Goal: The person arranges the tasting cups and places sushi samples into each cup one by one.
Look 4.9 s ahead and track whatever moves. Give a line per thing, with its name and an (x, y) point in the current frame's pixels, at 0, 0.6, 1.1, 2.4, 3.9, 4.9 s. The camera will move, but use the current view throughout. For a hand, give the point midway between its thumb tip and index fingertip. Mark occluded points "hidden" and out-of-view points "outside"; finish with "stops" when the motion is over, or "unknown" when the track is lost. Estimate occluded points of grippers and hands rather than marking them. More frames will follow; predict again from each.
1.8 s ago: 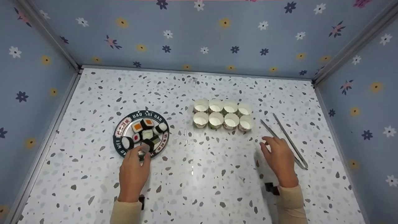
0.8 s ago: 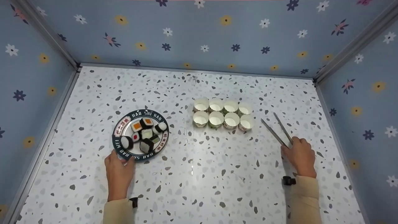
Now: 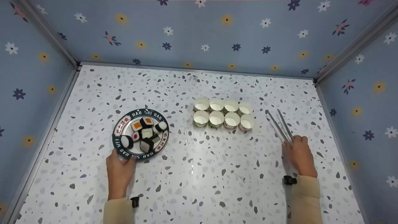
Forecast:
metal tongs: (285, 134) (273, 125) (238, 117) (188, 132) (213, 117) (223, 115)
white-topped round sushi: (161, 126) (161, 126) (161, 126) (161, 126) (192, 106) (204, 104)
right hand: (285, 136) (272, 127) (239, 121) (188, 133) (215, 123) (224, 118)

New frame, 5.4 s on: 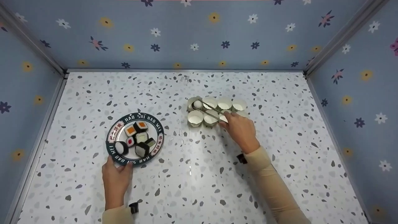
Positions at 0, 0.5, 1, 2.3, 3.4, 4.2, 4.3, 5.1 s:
metal tongs: (216, 114) (214, 113) (191, 134) (171, 155) (227, 118) stops
large dark seaweed sushi: (142, 150) (142, 150) (142, 150) (141, 151) (206, 103) (209, 102) stops
right hand: (218, 117) (215, 117) (195, 136) (175, 158) (230, 124) (230, 120) stops

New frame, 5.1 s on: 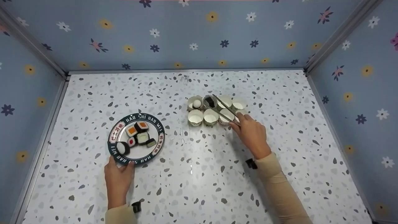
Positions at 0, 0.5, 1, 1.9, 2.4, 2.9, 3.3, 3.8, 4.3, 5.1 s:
metal tongs: (228, 114) (211, 121) (194, 136) (177, 144) (176, 145) (182, 137) (203, 128) (225, 119) (244, 113) (243, 113)
small green sushi: (151, 142) (151, 142) (151, 142) (151, 142) (149, 144) (156, 134) (178, 121) (202, 108) (225, 99) (223, 103)
right hand: (229, 118) (215, 123) (197, 136) (180, 143) (180, 146) (189, 140) (207, 131) (229, 123) (247, 119) (246, 118)

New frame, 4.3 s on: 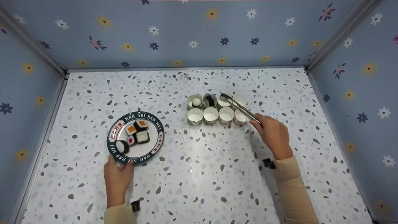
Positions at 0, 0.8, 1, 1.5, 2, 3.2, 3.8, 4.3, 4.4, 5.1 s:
metal tongs: (244, 111) (243, 111) (242, 111) (235, 111) (206, 122) (165, 132) (165, 132) (178, 127) (182, 125) (220, 115)
orange-centered square sushi: (141, 124) (141, 124) (141, 124) (141, 124) (141, 124) (141, 124) (141, 124) (153, 117) (159, 115) (199, 100)
right hand: (247, 117) (246, 117) (245, 116) (237, 113) (210, 123) (169, 137) (168, 137) (181, 131) (185, 128) (223, 121)

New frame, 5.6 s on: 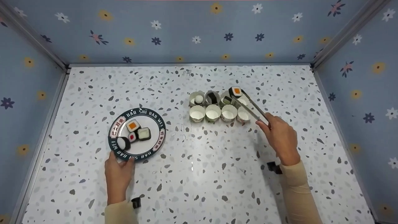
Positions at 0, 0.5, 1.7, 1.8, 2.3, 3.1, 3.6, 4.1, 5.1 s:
metal tongs: (255, 110) (262, 114) (257, 113) (248, 116) (197, 134) (168, 137) (168, 137) (174, 136) (219, 122)
orange-centered square sushi: (236, 92) (244, 97) (242, 100) stops
pale-centered square sushi: (144, 134) (144, 134) (144, 134) (144, 134) (144, 134) (144, 134) (144, 133) (150, 130) (196, 111)
right hand: (255, 117) (262, 120) (255, 119) (248, 121) (201, 134) (173, 137) (173, 138) (180, 137) (220, 124)

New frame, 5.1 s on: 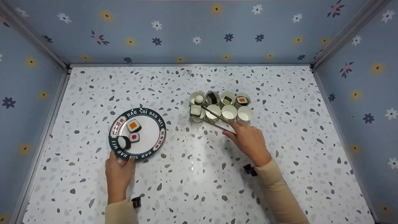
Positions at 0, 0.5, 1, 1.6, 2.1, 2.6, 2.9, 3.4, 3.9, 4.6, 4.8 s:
metal tongs: (219, 122) (220, 122) (219, 121) (217, 122) (191, 131) (165, 139) (161, 141) (159, 140) (169, 138) (211, 127) (226, 124)
red-centered small sushi: (134, 137) (134, 137) (134, 137) (134, 137) (134, 137) (134, 137) (134, 137) (134, 137) (144, 135) (187, 118) (203, 112)
right hand: (220, 124) (223, 124) (223, 125) (219, 123) (195, 132) (171, 139) (167, 141) (163, 140) (173, 139) (215, 129) (228, 125)

